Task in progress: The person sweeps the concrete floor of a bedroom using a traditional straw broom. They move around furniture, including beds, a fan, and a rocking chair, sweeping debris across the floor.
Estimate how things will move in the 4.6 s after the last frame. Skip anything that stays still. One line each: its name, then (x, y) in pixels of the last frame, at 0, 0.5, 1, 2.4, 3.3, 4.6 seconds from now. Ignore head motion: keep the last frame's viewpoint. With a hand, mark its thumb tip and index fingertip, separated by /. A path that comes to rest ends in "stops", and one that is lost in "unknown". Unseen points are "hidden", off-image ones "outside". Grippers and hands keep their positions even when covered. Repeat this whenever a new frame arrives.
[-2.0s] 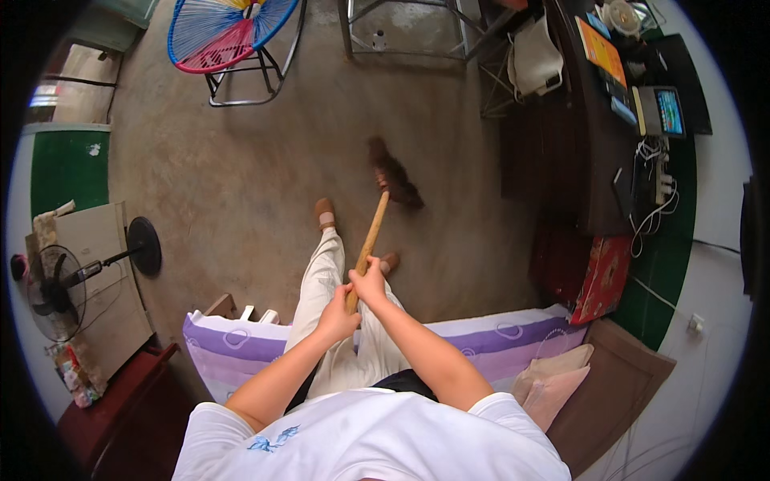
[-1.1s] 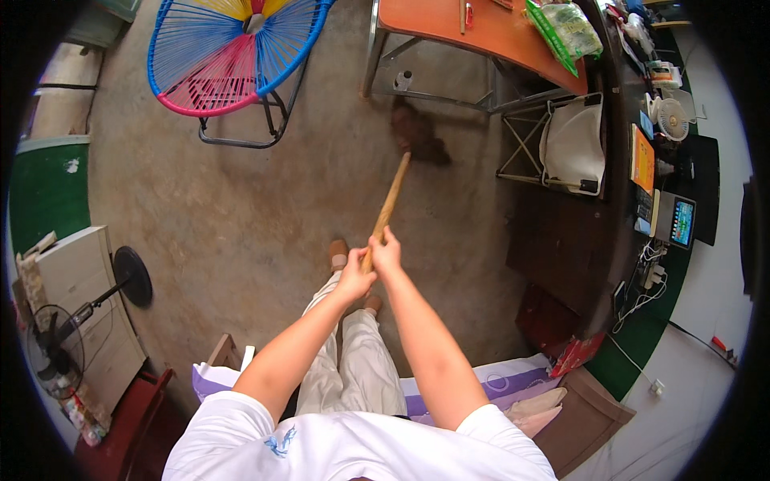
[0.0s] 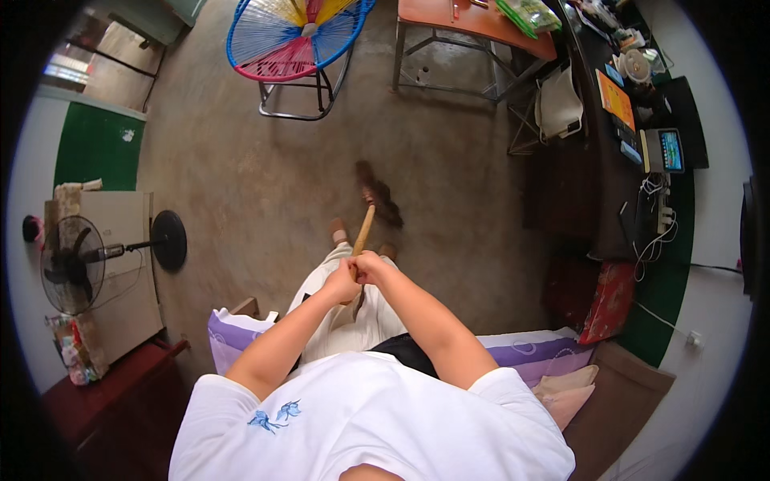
straw broom with wooden handle: (369, 216) (396, 237) (291, 215) (206, 184) (205, 135) (155, 91)
left hand: (358, 286)/(352, 266) (366, 285)/(366, 270) (248, 281)/(253, 266) (184, 233)/(186, 224) (168, 186)/(173, 177) (124, 118)/(130, 112)
right hand: (350, 260)/(350, 257) (375, 268)/(374, 267) (264, 257)/(273, 254) (200, 218)/(201, 218) (196, 180)/(200, 179) (146, 118)/(147, 118)

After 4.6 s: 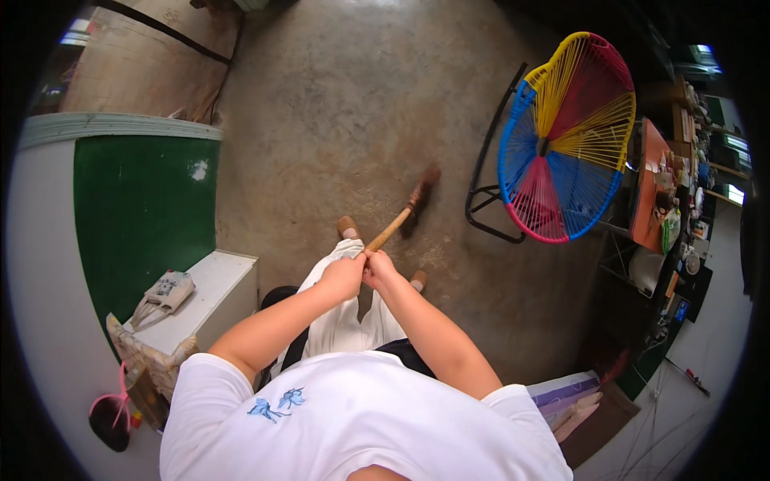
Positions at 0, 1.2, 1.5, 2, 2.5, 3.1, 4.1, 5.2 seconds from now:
straw broom with wooden handle: (402, 216) (407, 99) (403, 70) (368, 11) outside outside outside outside
left hand: (354, 278)/(360, 261) (354, 134)/(356, 124) (342, 108)/(353, 96) (304, 11)/(316, 8) outside outside outside outside
right hand: (363, 249)/(363, 245) (362, 125)/(361, 126) (356, 102)/(354, 102) (320, 25)/(318, 28) (330, 3)/(324, 1) outside outside outside

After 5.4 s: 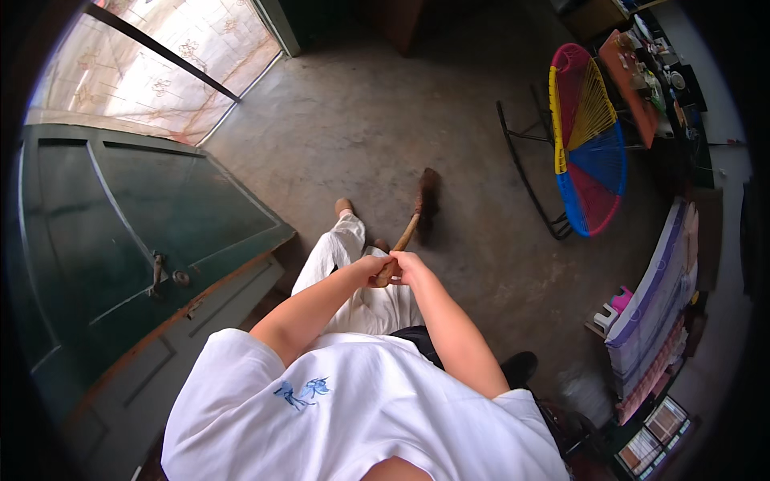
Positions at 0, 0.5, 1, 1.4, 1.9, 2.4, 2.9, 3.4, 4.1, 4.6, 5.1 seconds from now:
straw broom with wooden handle: (413, 224) (411, 218) (326, 148) (335, 141) (287, 95) (348, 33) (320, 63) (286, 79) (257, 66) (254, 67) (392, 48)
left hand: (397, 260)/(398, 267) (424, 261)/(422, 267) (358, 201)/(356, 208) (352, 183)/(354, 197) (324, 131)/(327, 146) (369, 62)/(372, 69) (365, 92)/(365, 100) (316, 97)/(321, 113) (277, 90)/(281, 102) (291, 87)/(291, 100) (415, 83)/(407, 96)
right hand: (394, 252)/(390, 257) (395, 280)/(398, 281) (335, 228)/(337, 228) (317, 201)/(319, 200) (308, 157)/(311, 158) (354, 76)/(359, 78) (355, 96)/(357, 97) (292, 108)/(293, 107) (249, 103)/(250, 104) (278, 91)/(281, 93) (402, 78)/(413, 78)

